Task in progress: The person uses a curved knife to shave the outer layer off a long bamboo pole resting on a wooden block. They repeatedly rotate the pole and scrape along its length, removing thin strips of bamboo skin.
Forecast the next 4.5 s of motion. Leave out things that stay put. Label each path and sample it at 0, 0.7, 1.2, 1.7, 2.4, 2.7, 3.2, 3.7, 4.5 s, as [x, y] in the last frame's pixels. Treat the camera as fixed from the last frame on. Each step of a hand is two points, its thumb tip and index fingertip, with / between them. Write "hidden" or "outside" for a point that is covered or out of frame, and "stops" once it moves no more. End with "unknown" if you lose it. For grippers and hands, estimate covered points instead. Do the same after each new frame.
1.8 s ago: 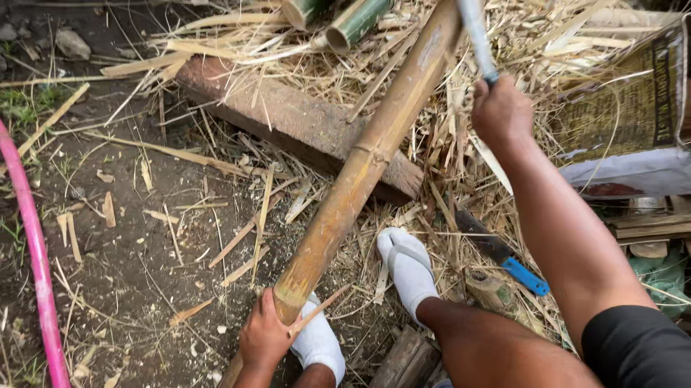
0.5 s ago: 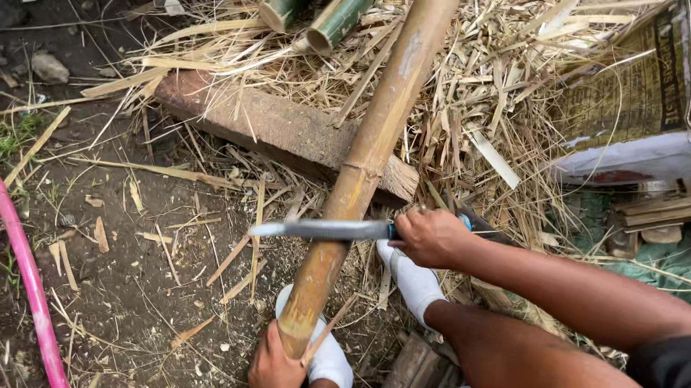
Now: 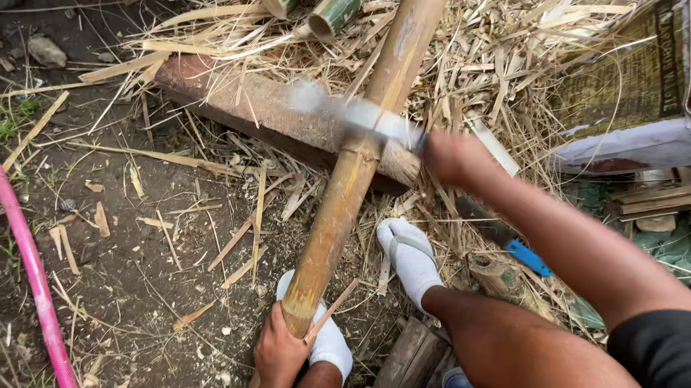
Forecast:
long yellow-brown bamboo pole: [355, 164] [354, 165] [347, 162] [357, 142] [349, 151] [354, 153] [359, 147] [357, 154] [360, 157]
long curved knife with dark handle: [367, 119] [324, 217] [380, 116] [400, 108] [340, 170] [325, 214] [380, 110] [386, 100] [360, 141]
thin reddish bamboo strip: [333, 308] [337, 306] [334, 304] [325, 275] stops
left hand: [314, 327]/[274, 297] [306, 327]/[278, 289] [301, 324]/[261, 286] [282, 318]/[245, 274] [282, 319]/[246, 280] [288, 332]/[250, 283] [289, 337]/[253, 286] [296, 335]/[273, 297] [292, 329]/[290, 298]
right hand: [426, 141]/[446, 144] [381, 216]/[399, 206] [429, 158]/[446, 152] [440, 155]/[456, 150] [399, 176]/[415, 177] [398, 197]/[415, 199] [413, 155]/[431, 156] [416, 154]/[436, 154] [410, 166]/[428, 169]

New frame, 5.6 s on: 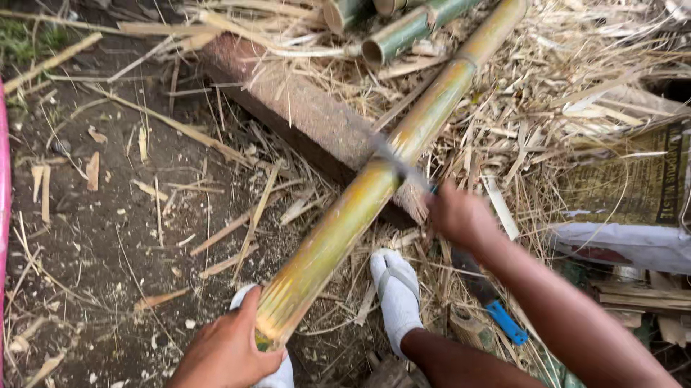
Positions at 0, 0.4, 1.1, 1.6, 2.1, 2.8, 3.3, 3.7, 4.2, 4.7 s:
long curved knife with dark handle: [395, 161] [384, 170] [426, 130] [356, 201] [417, 149] [346, 222] [405, 155] [415, 130] [396, 163] [429, 134]
left hand: [277, 354]/[251, 285] [283, 356]/[261, 290] [281, 346]/[276, 287] [270, 336]/[282, 292] [298, 329]/[261, 259] [303, 327]/[275, 263] [304, 325]/[276, 268] [302, 326]/[280, 271] [293, 321]/[296, 283] [304, 324]/[282, 262]
right hand: [423, 208]/[441, 216] [421, 213]/[438, 214] [439, 184]/[452, 197] [421, 223]/[437, 227] [451, 195]/[468, 182] [419, 227]/[435, 233] [425, 202]/[444, 208] [434, 191]/[448, 194] [429, 210]/[442, 220] [454, 191]/[469, 199]

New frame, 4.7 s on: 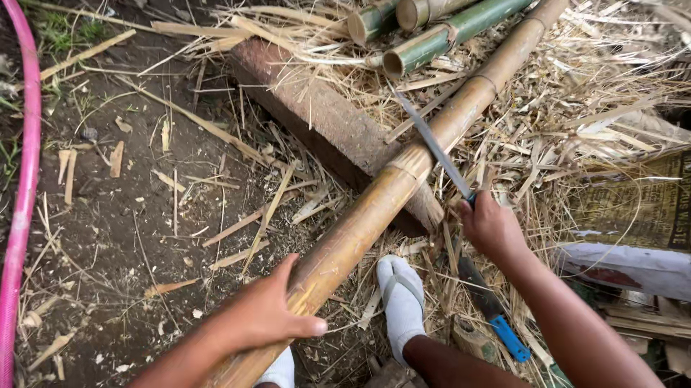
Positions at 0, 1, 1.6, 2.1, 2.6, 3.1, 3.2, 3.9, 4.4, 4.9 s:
long yellow-brown bamboo pole: [397, 181] [380, 187] [375, 189] [364, 203] [359, 199] [367, 192] [361, 190] [370, 189] [372, 184] [370, 196]
long curved knife with dark handle: [436, 149] [471, 143] [417, 185] [346, 166] [332, 191] [307, 269] [363, 149] [305, 279] [428, 104] [482, 99]
left hand: [310, 328]/[290, 267] [219, 374]/[212, 317] [294, 315]/[269, 258] [295, 311]/[265, 273] [291, 314]/[264, 275] [284, 317]/[254, 275] [283, 318]/[253, 277] [288, 315]/[257, 275] [285, 314]/[257, 274] [280, 329]/[249, 285]
right hand: [459, 204]/[474, 213] [484, 200]/[500, 203] [456, 236]/[469, 219] [409, 216]/[425, 219] [397, 226]/[416, 240] [388, 255]/[407, 256] [420, 198]/[434, 213] [373, 284]/[395, 275] [452, 167]/[471, 179] [490, 162]/[505, 176]

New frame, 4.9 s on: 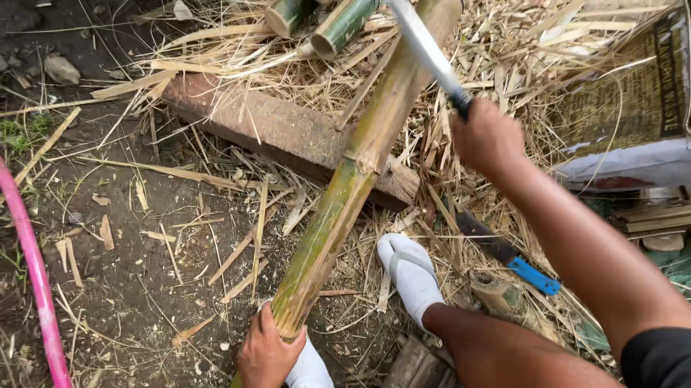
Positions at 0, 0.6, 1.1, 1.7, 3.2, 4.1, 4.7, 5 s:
long yellow-brown bamboo pole: [354, 179] [351, 183] [358, 176] [377, 182] [369, 179] [370, 175] [364, 172] [358, 173]
long curved knife with dark handle: [429, 52] [319, 191] [315, 237] [400, 96] [341, 215] [337, 193] [389, 105] [359, 130]
left hand: [302, 327]/[262, 295] [302, 325]/[262, 296] [301, 323]/[261, 295] [312, 336]/[285, 292] [310, 321]/[283, 279] [303, 320]/[285, 281] [311, 330]/[281, 280] [309, 329]/[278, 281]
right hand: [455, 113]/[475, 123] [381, 226]/[403, 229] [396, 231]/[411, 229] [456, 152]/[472, 141] [409, 215]/[433, 216] [413, 194]/[432, 182] [442, 159]/[460, 172] [414, 180]/[436, 187]

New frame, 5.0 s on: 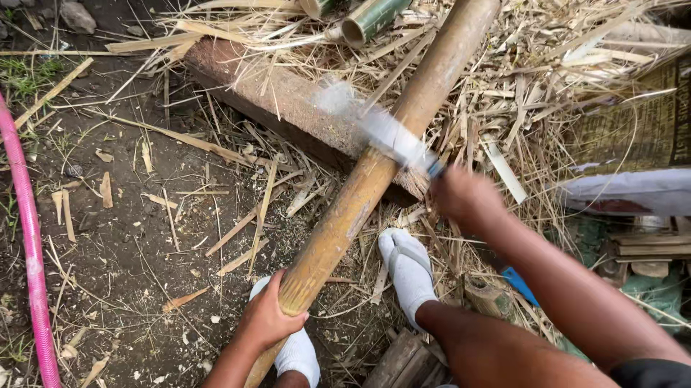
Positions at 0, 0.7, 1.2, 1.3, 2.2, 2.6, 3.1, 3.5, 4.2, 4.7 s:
long yellow-brown bamboo pole: [375, 172] [380, 177] [385, 176] [387, 175] [375, 173] [371, 169] [369, 162] [363, 159] [384, 198] [380, 195]
long curved knife with dark handle: [383, 130] [351, 200] [409, 115] [430, 95] [347, 210] [346, 203] [437, 71] [390, 103] [346, 235] [357, 203]
left hand: [305, 320]/[280, 268] [305, 320]/[282, 268] [306, 324]/[280, 273] [309, 323]/[284, 271] [299, 306]/[273, 259] [296, 310]/[274, 265] [291, 303]/[277, 261] [282, 301]/[277, 263] [312, 330]/[292, 278] [313, 323]/[293, 280]
right hand: [431, 187]/[451, 197] [418, 221]/[442, 228] [452, 172]/[470, 181] [458, 156]/[480, 162] [418, 224]/[443, 236] [415, 222]/[433, 227] [445, 148]/[462, 159] [437, 167]/[450, 176] [407, 259]/[425, 262] [417, 229]/[438, 236]

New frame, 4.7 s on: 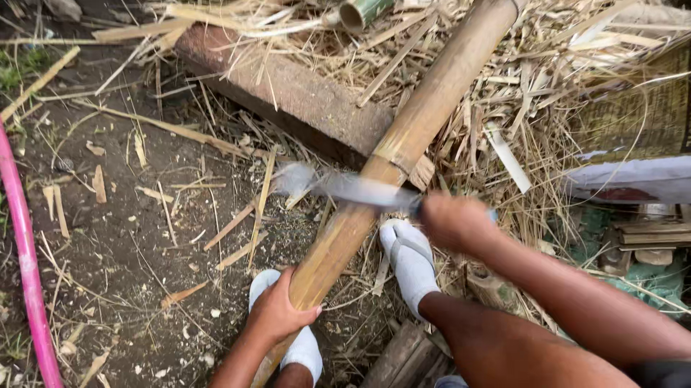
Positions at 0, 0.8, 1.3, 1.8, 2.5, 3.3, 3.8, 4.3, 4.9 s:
long yellow-brown bamboo pole: [379, 180] [378, 179] [373, 179] [377, 172] [365, 173] [376, 177] [375, 179] [407, 207] [354, 230]
long curved knife with dark handle: [356, 190] [354, 193] [404, 96] [407, 91] [392, 101] [390, 121] [387, 150] [405, 151] [429, 153]
left hand: [317, 313]/[294, 271] [310, 312]/[287, 272] [307, 313]/[289, 278] [306, 311]/[295, 274] [277, 303]/[290, 281] [311, 326]/[297, 287] [310, 321]/[301, 276] [340, 240]/[340, 199] [297, 360]/[276, 317]
right hand: [419, 213]/[441, 220] [412, 220]/[435, 219] [447, 158]/[460, 157] [442, 151]/[461, 158] [436, 157]/[452, 164] [431, 190]/[450, 189] [437, 197]/[455, 194] unknown

